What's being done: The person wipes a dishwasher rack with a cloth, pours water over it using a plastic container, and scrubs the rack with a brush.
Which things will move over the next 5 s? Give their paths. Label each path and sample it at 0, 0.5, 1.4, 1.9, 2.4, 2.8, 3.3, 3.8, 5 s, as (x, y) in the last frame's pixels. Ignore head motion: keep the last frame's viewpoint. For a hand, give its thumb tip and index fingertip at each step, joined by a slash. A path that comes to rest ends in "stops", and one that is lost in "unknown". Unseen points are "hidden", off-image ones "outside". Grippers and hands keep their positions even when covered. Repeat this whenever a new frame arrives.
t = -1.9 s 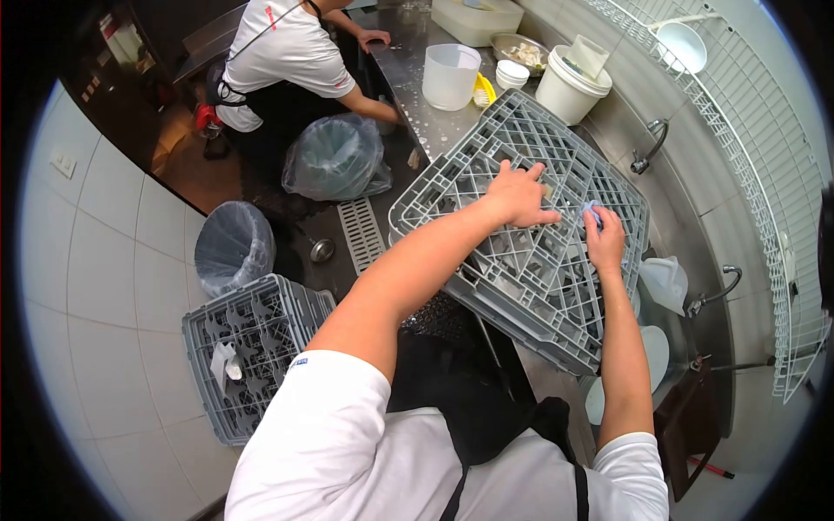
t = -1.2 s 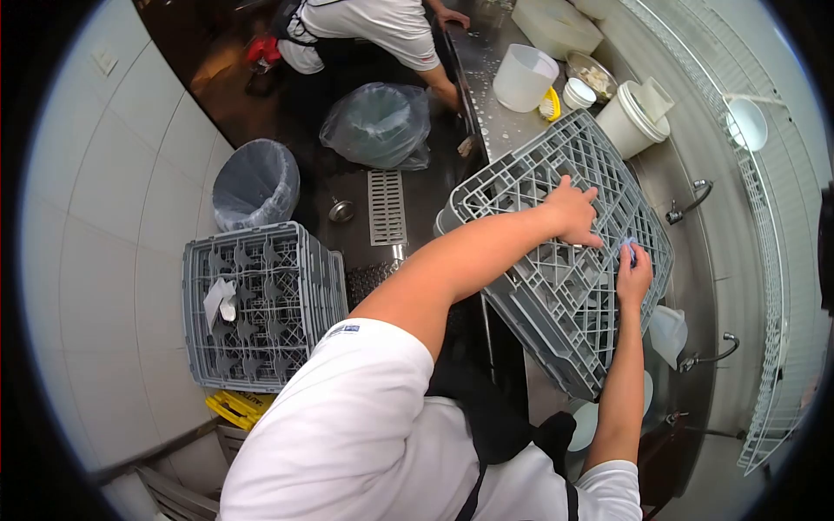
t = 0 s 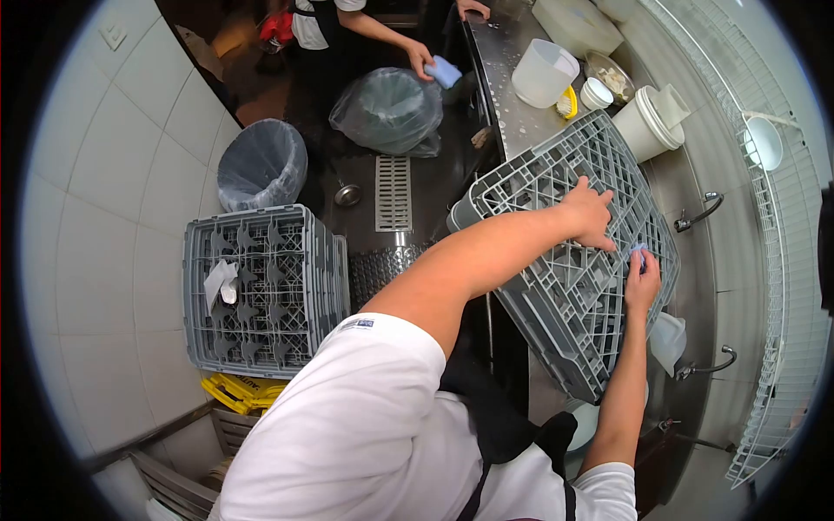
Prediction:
left hand: (610, 250)/(599, 221) (609, 251)/(600, 221) (458, 152)/(453, 134) (624, 244)/(631, 207) (613, 255)/(623, 217) (622, 257)/(621, 213) (625, 245)/(621, 212) stops

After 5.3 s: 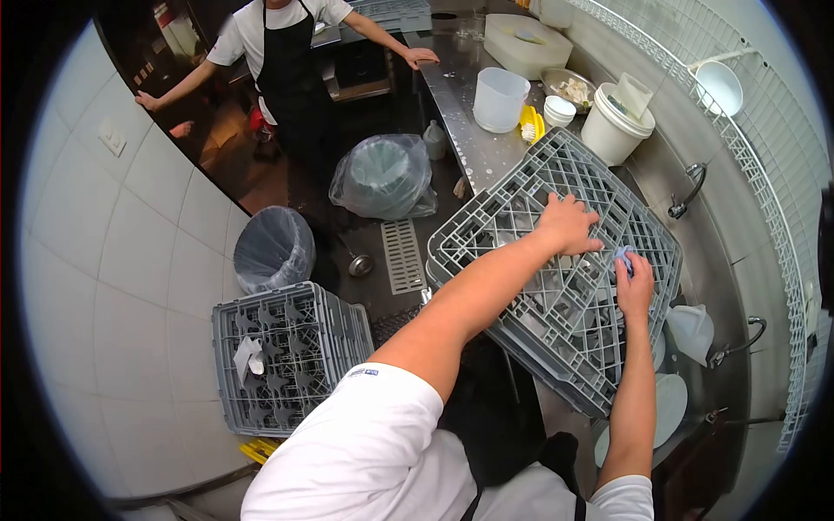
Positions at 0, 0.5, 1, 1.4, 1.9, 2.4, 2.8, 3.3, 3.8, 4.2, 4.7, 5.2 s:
light blue cloth: (624, 257) (623, 256) (623, 257) (623, 258) (622, 256) (625, 256) (628, 247) (623, 278) stops
jug of yellow detergent: hidden hidden hidden hidden hidden hidden hidden hidden hidden hidden (391, 509) (336, 481)
left hand: (599, 247)/(593, 220) (599, 247)/(593, 220) (599, 246)/(593, 219) (599, 245)/(593, 218) (599, 245)/(593, 219) (599, 246)/(593, 218) (598, 246)/(593, 219) (599, 243)/(593, 219) (568, 203)/(577, 190) (562, 227)/(545, 201) (594, 280)/(571, 239) (594, 372)/(588, 333)
right hand: (620, 261)/(627, 254) (620, 261)/(626, 254) (618, 260)/(627, 253) (619, 261)/(626, 255) (618, 260)/(626, 255) (620, 260)/(627, 253) (628, 256)/(637, 242) (651, 448)/(670, 446) (504, 519)/(503, 520) (462, 515)/(453, 513) (434, 494)/(426, 488) (370, 487)/(361, 488)

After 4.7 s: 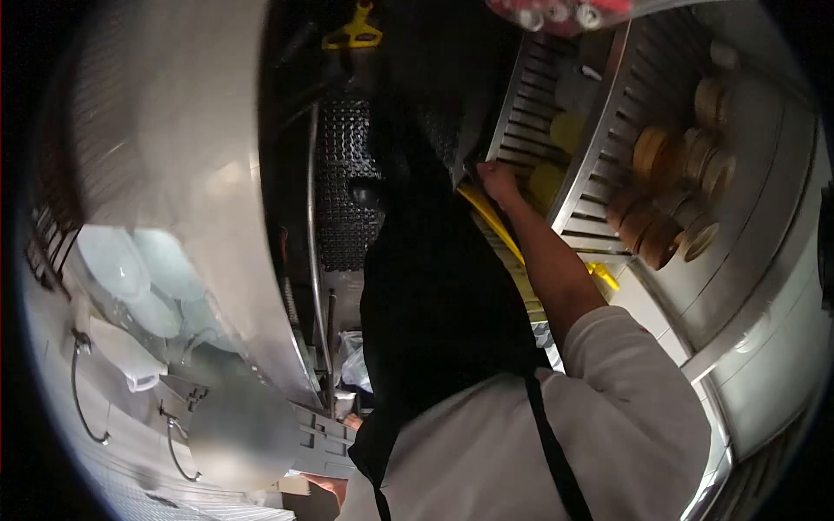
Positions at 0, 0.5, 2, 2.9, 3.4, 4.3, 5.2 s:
jug of yellow detergent: (545, 185) (570, 180) (492, 140) (282, 473) (193, 455) hidden hidden
left hand: (290, 472)/(296, 466) (256, 395)/(260, 398) (286, 465)/(292, 449) (316, 478)/(317, 479) (314, 478)/(316, 476) (304, 472)/(308, 475) (303, 473)/(315, 471)
right hand: (479, 163)/(482, 167) (543, 146)/(553, 148) (510, 141)/(527, 127) unknown

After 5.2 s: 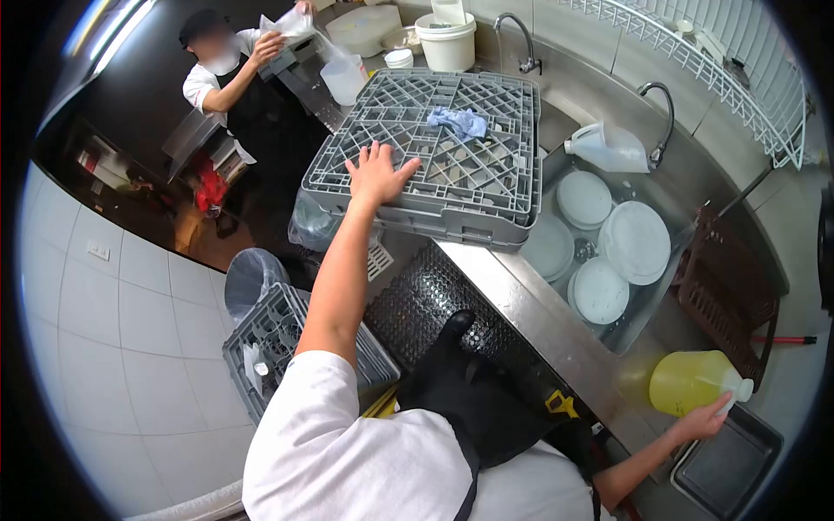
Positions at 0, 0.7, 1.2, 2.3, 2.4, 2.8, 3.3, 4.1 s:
right hand: (729, 395)/(724, 394) (726, 397)/(726, 396) (725, 396)/(724, 396) (724, 399)/(722, 398) (724, 399)/(723, 398) (722, 399)/(719, 396) (725, 407)/(712, 411) (722, 396)/(719, 402)

